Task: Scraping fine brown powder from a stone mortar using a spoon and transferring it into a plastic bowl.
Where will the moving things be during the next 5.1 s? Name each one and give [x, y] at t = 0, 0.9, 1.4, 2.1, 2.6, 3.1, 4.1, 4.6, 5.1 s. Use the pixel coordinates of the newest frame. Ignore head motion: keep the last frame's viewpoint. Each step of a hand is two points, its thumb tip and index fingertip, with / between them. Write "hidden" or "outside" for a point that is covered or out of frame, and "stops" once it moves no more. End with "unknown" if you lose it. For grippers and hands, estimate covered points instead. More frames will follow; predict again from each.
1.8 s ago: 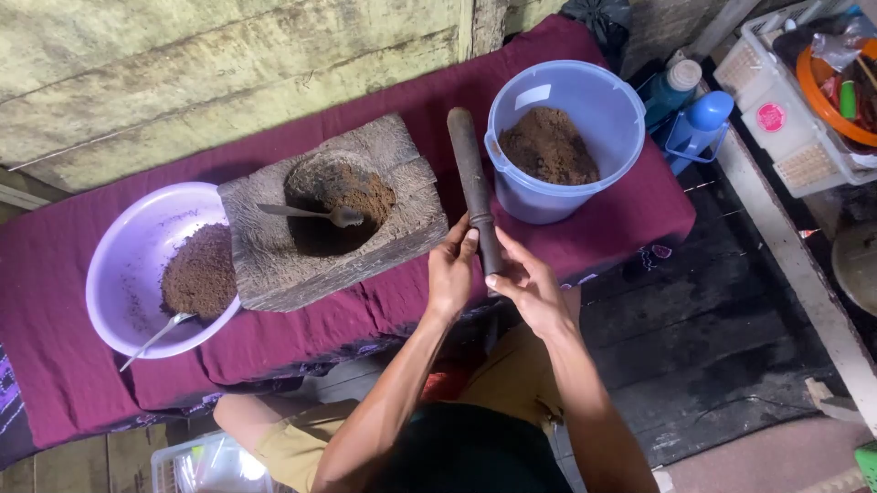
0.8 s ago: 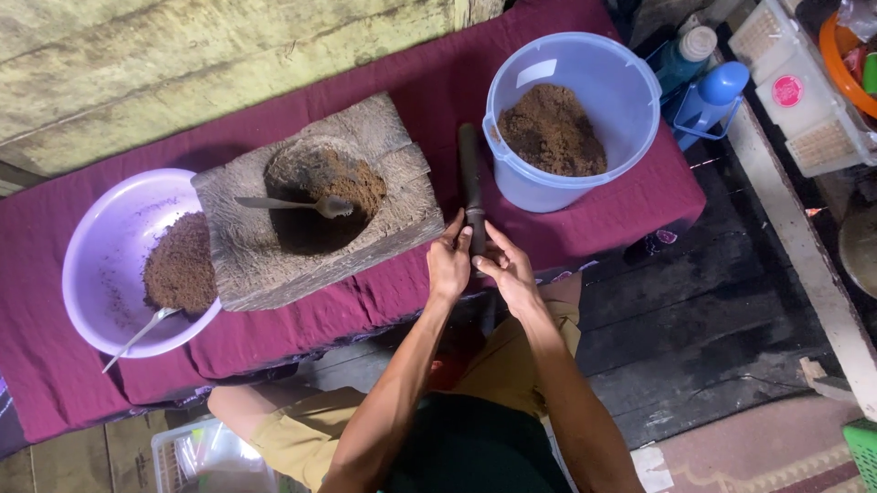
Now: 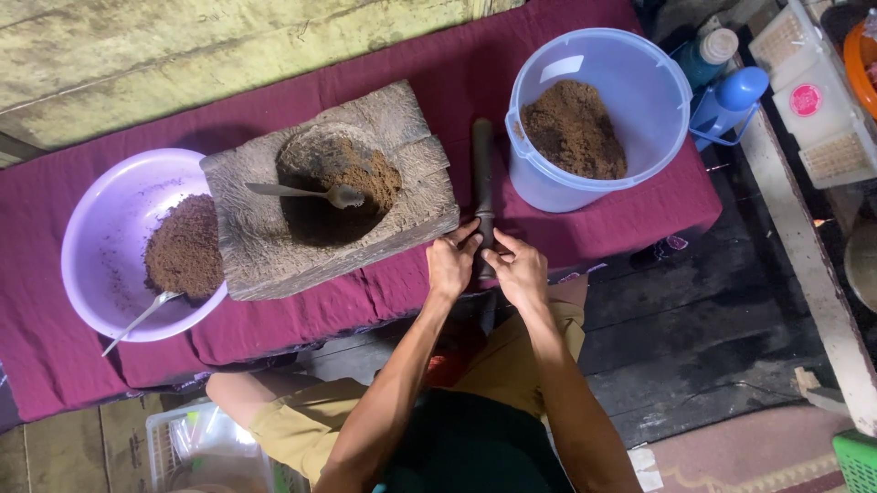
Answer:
dark wooden pestle: [484, 196] [384, 245] stops
metal spoon: [308, 193] [308, 193] [291, 213] [370, 173] [371, 167] [394, 208] [388, 229] [354, 190] [344, 211]
left hand: [478, 238]/[477, 222] [231, 225]/[257, 216] [229, 158]/[235, 148] [271, 163]/[239, 146] [260, 180]/[228, 161] [260, 195]/[224, 175] stops
right hand: [486, 255]/[495, 230] [340, 198]/[329, 181] [286, 223]/[280, 213] [355, 176]/[346, 173] [370, 177]/[353, 175] [390, 233]/[384, 226] [384, 243]/[363, 233] [349, 204]/[327, 194] [339, 220]/[324, 222]

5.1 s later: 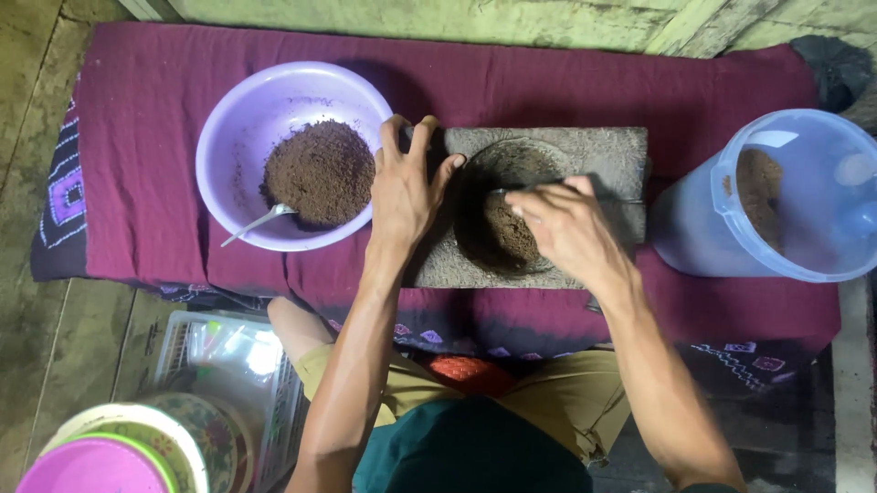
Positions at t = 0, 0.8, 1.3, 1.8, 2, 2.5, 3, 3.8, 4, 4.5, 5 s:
metal spoon: [513, 197] [515, 228] [531, 245] [532, 270] [540, 251] [552, 271] [538, 251] [526, 249] [512, 247] [556, 237] [554, 273]
right hand: [526, 207]/[508, 203] [528, 240]/[511, 227] [546, 259]/[533, 247] [549, 283]/[537, 282] [559, 265]/[545, 257] [577, 289]/[560, 281] [551, 259]/[541, 255] [541, 254]/[532, 249] [522, 258]/[514, 259] [576, 252]/[559, 247] [565, 291]/[550, 277]

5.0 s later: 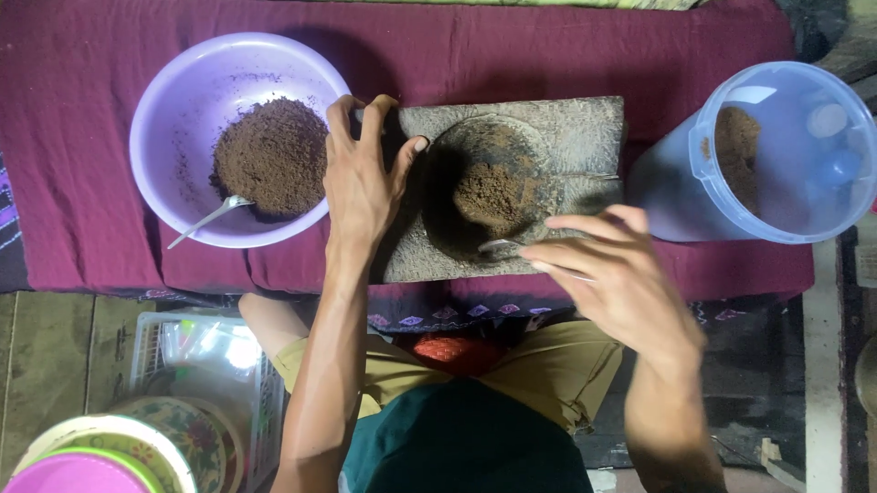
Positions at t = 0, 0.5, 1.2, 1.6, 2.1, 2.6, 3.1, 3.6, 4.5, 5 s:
metal spoon: [529, 255] [522, 228] [529, 220] [527, 221] [522, 179] [512, 192] [504, 206] [503, 204] [507, 190] [508, 189]
left hand: [421, 136]/[390, 103] [422, 134]/[390, 101] [424, 136]/[390, 100] [424, 136]/[389, 101] [422, 135]/[390, 103] [422, 131]/[389, 98] [421, 124]/[389, 91] [421, 105]/[388, 74] [417, 91]/[389, 63] [418, 91]/[390, 63]
right hand: [541, 273]/[525, 259] [532, 247]/[514, 229] [543, 236]/[525, 230] [538, 229]/[520, 219] [532, 188]/[515, 181] [514, 209]/[508, 195] [519, 203]/[509, 215] [528, 196]/[511, 217] [530, 172]/[509, 193] [530, 171]/[509, 190]

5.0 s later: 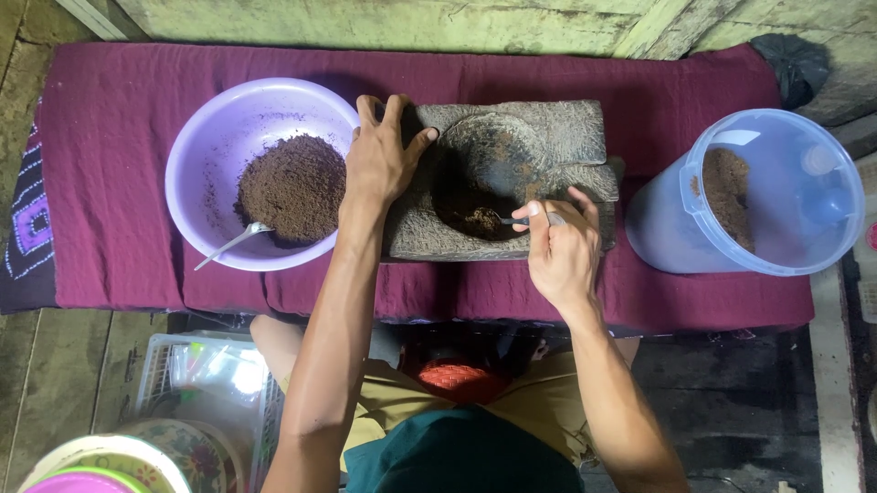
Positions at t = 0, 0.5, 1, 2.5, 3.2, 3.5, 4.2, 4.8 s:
metal spoon: [513, 220] [520, 214] [540, 185] [535, 124] [309, 121] [270, 126] [238, 147] [243, 170]
left hand: [431, 132]/[406, 108] [418, 117]/[392, 94] [423, 113]/[431, 101] [437, 124]/[476, 93] [254, 152]/[277, 124] [194, 171]/[222, 135] [178, 177]/[195, 156] [208, 173]/[208, 155]
right hand: [533, 204]/[514, 221] [552, 192]/[520, 213] [580, 161]/[540, 179] [588, 67]/[545, 109] [327, 58]/[313, 105] [281, 72]/[271, 116] [233, 142]/[221, 140] [236, 165]/[230, 166]

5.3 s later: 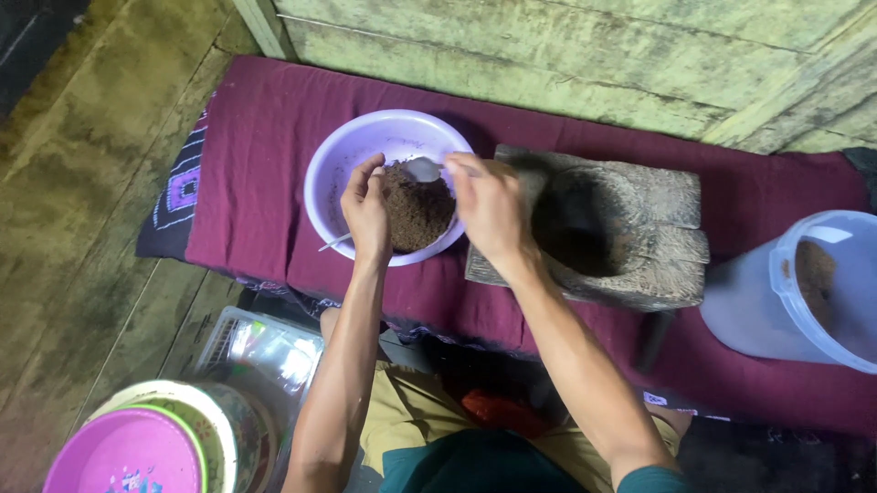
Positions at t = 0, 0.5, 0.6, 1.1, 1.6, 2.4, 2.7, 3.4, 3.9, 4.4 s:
metal spoon: [441, 168] [643, 200] [637, 201] [588, 215] [573, 254] [603, 269] [597, 268] [599, 265] [599, 239] [606, 217]
left hand: [380, 172]/[381, 155] [537, 198]/[547, 166] [535, 201]/[544, 170] [525, 222]/[540, 189] [529, 227]/[537, 201] stops
right hand: [456, 166]/[446, 169] [643, 205]/[634, 195] [637, 208]/[628, 197] [593, 227]/[579, 220] [581, 276]/[568, 264] [609, 275]/[595, 275] [595, 274]/[585, 272] [604, 272]/[587, 274] [606, 245]/[589, 240] [608, 224]/[593, 215]

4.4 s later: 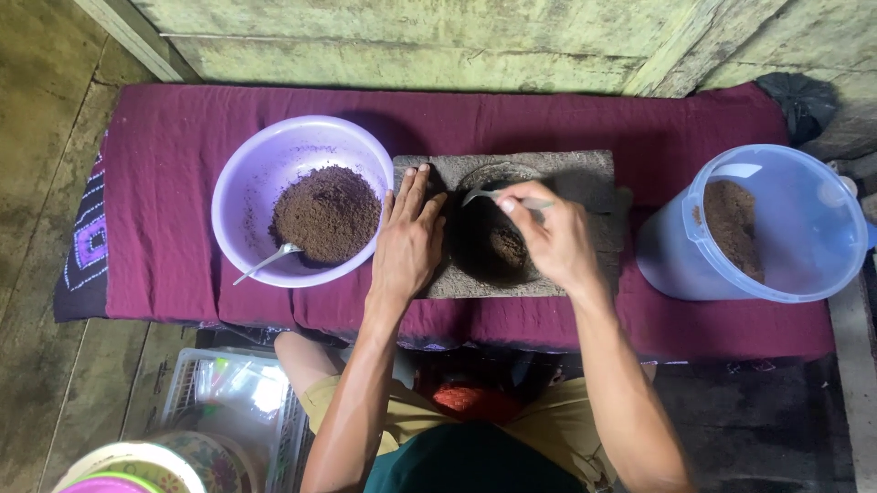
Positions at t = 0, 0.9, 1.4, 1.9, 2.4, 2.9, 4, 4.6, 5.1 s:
metal spoon: [504, 197] [497, 205] [517, 208] [543, 254] [515, 252] [531, 248] [550, 253] [549, 219] [532, 226]
left hand: [443, 222]/[447, 197] [444, 224]/[446, 198] [445, 225]/[447, 198] [445, 226]/[447, 198] [446, 225]/[448, 198] [444, 227]/[447, 200] [451, 230]/[449, 199] [457, 222]/[453, 181] [457, 234]/[451, 197]
right hand: [506, 204]/[493, 197] [504, 212]/[495, 202] [527, 217]/[507, 203] [559, 260]/[533, 248] [524, 255]/[510, 251] [541, 251]/[526, 243] [555, 250]/[542, 249] [565, 219]/[551, 221] [536, 238]/[529, 226]

